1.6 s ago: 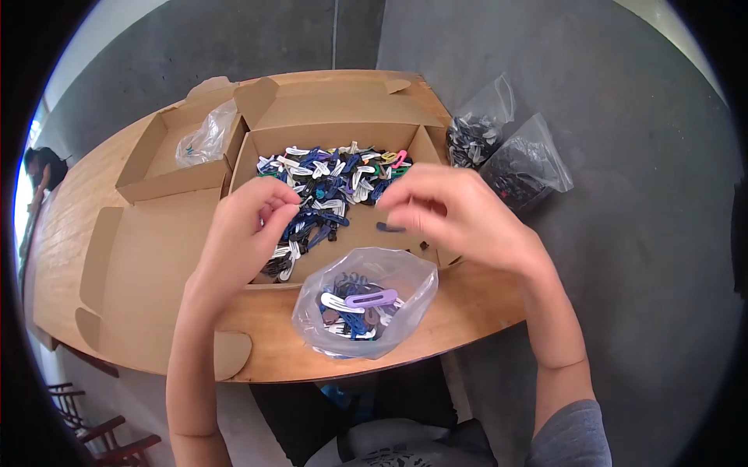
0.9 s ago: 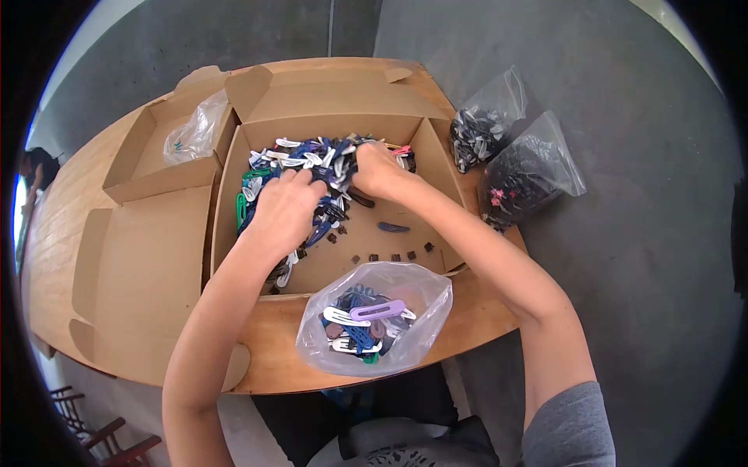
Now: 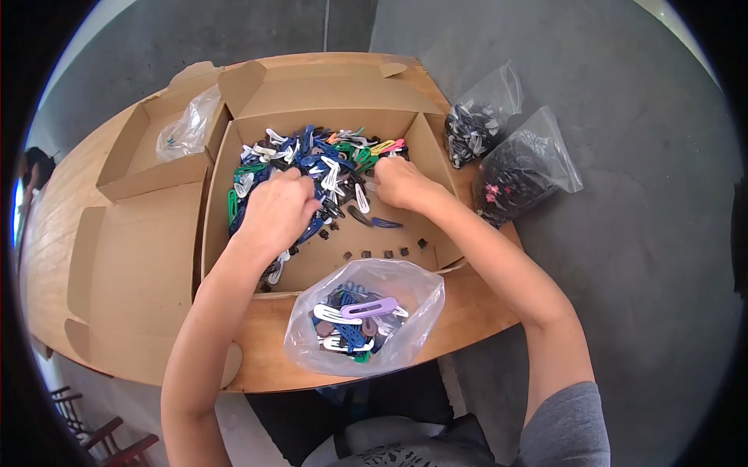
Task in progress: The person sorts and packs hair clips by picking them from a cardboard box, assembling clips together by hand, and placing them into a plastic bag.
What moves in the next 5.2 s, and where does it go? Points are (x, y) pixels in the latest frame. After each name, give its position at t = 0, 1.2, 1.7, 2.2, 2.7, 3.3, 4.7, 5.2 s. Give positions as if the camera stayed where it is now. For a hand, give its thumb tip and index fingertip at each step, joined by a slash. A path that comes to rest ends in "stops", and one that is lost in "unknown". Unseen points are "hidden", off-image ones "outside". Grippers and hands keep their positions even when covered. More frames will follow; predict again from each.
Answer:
white snap hair clip: hidden (372, 186) (380, 272) (363, 324) (363, 324) hidden hidden hidden
left hand: (309, 205)/(301, 197) (338, 315)/(349, 296) (343, 202)/(350, 197) (350, 198)/(356, 192) (334, 190)/(333, 187) (281, 220)/(279, 217) (323, 196)/(326, 194) (294, 216)/(300, 212)
right hand: (380, 187)/(383, 183) (379, 192)/(385, 189) (389, 228)/(383, 225) (390, 177)/(389, 174) (399, 188)/(406, 182) (386, 194)/(389, 187) (381, 202)/(388, 195) (383, 220)/(383, 208)

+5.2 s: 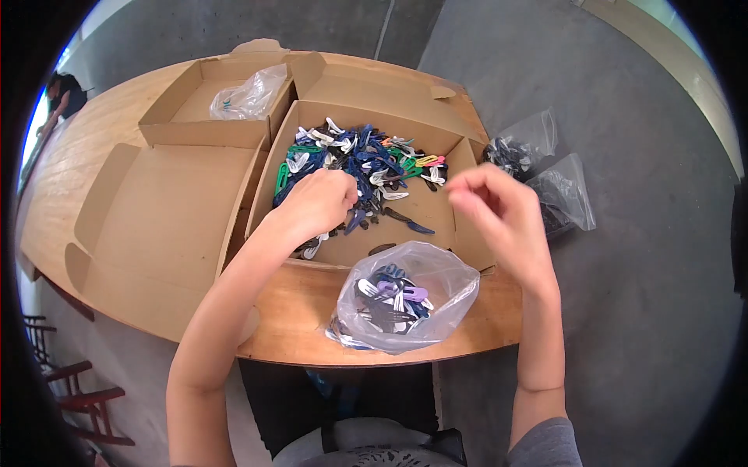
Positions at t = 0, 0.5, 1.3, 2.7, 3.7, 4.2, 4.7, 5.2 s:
yellow hair clip: (427, 160) (427, 160) (425, 160) (445, 165) (409, 329) stops
pink hair clip: (436, 161) (436, 161) (436, 161) (436, 161) (428, 184) (457, 191) (405, 316) (405, 316)
white snap hair clip: hidden hidden hidden hidden hidden (369, 199) (370, 274) (366, 295)
left hand: (345, 200)/(349, 198) (314, 228)/(328, 219) (310, 222)/(324, 222) (360, 200)/(361, 198) (365, 215)/(364, 199) (373, 192)/(374, 194) (381, 256)/(397, 248) (398, 190)/(407, 181)
right hand: (443, 213)/(443, 205) (402, 201)/(405, 195) (438, 175)/(432, 163) (460, 192)/(458, 180) (426, 205)/(436, 204) (450, 208)/(454, 203) (432, 185)/(435, 178) (440, 168)/(443, 164)

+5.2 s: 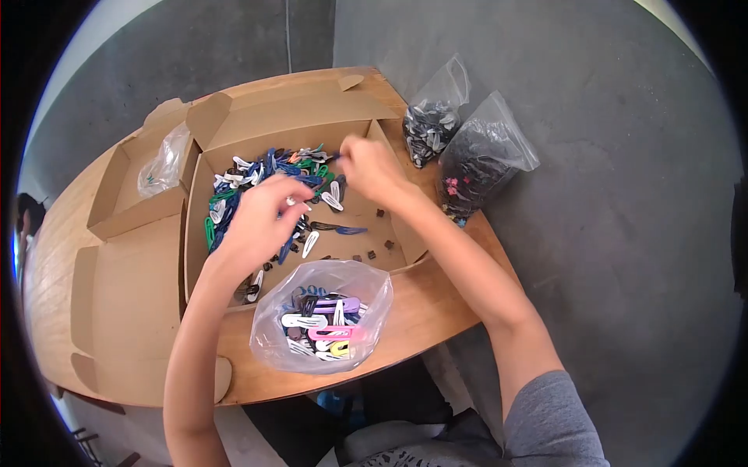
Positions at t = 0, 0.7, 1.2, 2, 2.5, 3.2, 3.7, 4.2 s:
white snap hair clip: (332, 201) (335, 203) (293, 194) (285, 237) (348, 315) stops
left hand: (299, 209)/(305, 196) (326, 200)/(332, 195) (289, 202)/(288, 195) (271, 255)/(270, 249) (281, 308)/(261, 310) (278, 216)/(286, 206) (282, 210)/(284, 208) (237, 184)/(235, 182)
right hand: (345, 165)/(350, 159) (361, 176)/(361, 172) (352, 183)/(348, 177) (294, 234)/(290, 222) (350, 183)/(352, 180) (333, 180)/(339, 173) (330, 193)/(344, 183) (340, 177)/(348, 173)

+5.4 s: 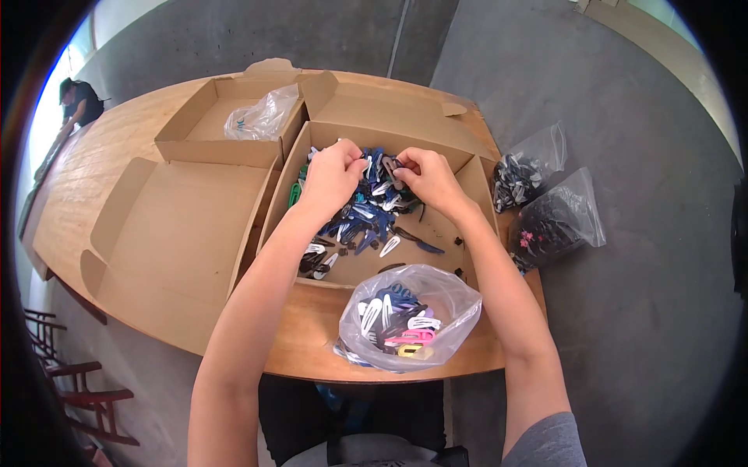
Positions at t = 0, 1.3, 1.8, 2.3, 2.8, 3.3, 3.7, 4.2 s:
taupe oval hair clip: (393, 172) (405, 171) (402, 233) (396, 320) stops
green oval hair clip: hidden hidden hidden hidden hidden hidden (420, 213) (431, 203)
left hand: (360, 163)/(355, 160) (402, 171)/(402, 170) (406, 330)/(423, 318) (326, 181)/(328, 175) (314, 201)/(312, 193) (315, 191)/(317, 186) (357, 197)/(358, 195) (377, 209)/(372, 207)
right hand: (401, 173)/(400, 167) (440, 198)/(439, 182) (544, 237)/(546, 203) (440, 196)/(446, 192) (437, 213)/(442, 208) (428, 208)/(429, 197) (433, 213)/(441, 205) (449, 203)/(451, 199)

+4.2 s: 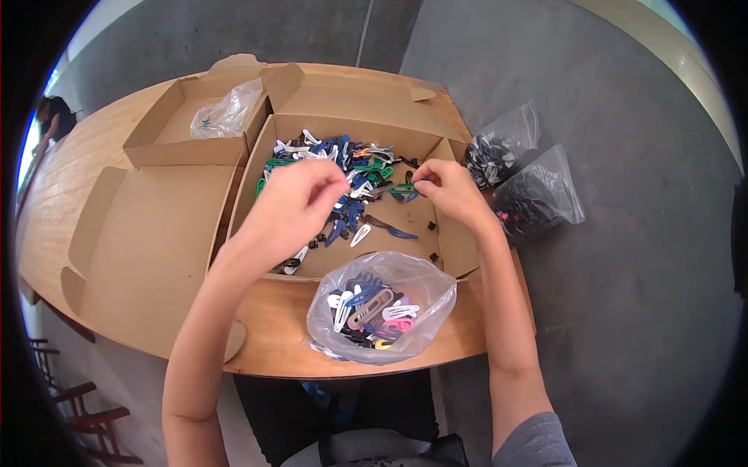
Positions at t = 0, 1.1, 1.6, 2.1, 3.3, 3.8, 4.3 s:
green oval hair clip: (401, 188) (394, 306) stops
blue snap hair clip: hidden hidden hidden (413, 193) (355, 298) stops
dark brown snap hair clip: hidden hidden hidden hidden (411, 162) (407, 162) (396, 238)
left hand: (340, 196)/(336, 194) (318, 239)/(315, 235) (305, 227)/(297, 227) (305, 228)/(298, 222) (312, 233)/(303, 231) stops
right hand: (419, 186)/(420, 183) (403, 192)/(405, 186) (406, 197)/(414, 190) (414, 194)/(426, 193) (404, 197)/(407, 190) (409, 179)/(415, 175) (403, 241)/(399, 238)

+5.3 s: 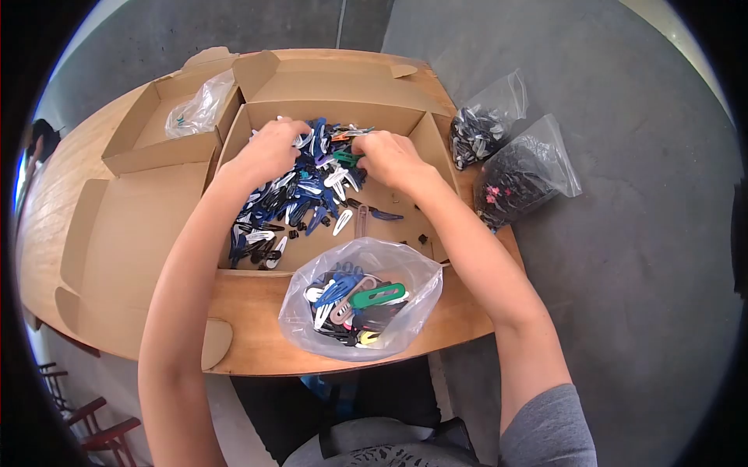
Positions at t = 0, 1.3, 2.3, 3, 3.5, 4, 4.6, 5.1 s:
green oval hair clip: (346, 156) (355, 322) stops
green long hair clip: hidden (371, 163) (350, 143) (349, 279) (340, 287) stops
green long hair clip: hidden (376, 165) (359, 153) (411, 153) (340, 329) stops
white snap hair clip: hidden hidden hidden hidden hidden (381, 154) (323, 157) (343, 182)
left hand: (292, 150)/(303, 132) (324, 181)/(318, 178) (342, 159)/(338, 150) (329, 298)/(323, 281) (296, 185)/(286, 191) (306, 192)/(302, 191) (326, 168)/(326, 171) (319, 177)/(322, 181)
right hand: (368, 158)/(362, 151) (384, 164)/(383, 155) (364, 156)/(364, 157) (416, 182)/(415, 176) (401, 173)/(401, 167) (396, 167)/(396, 161) (335, 181)/(340, 176) (345, 182)/(346, 181)

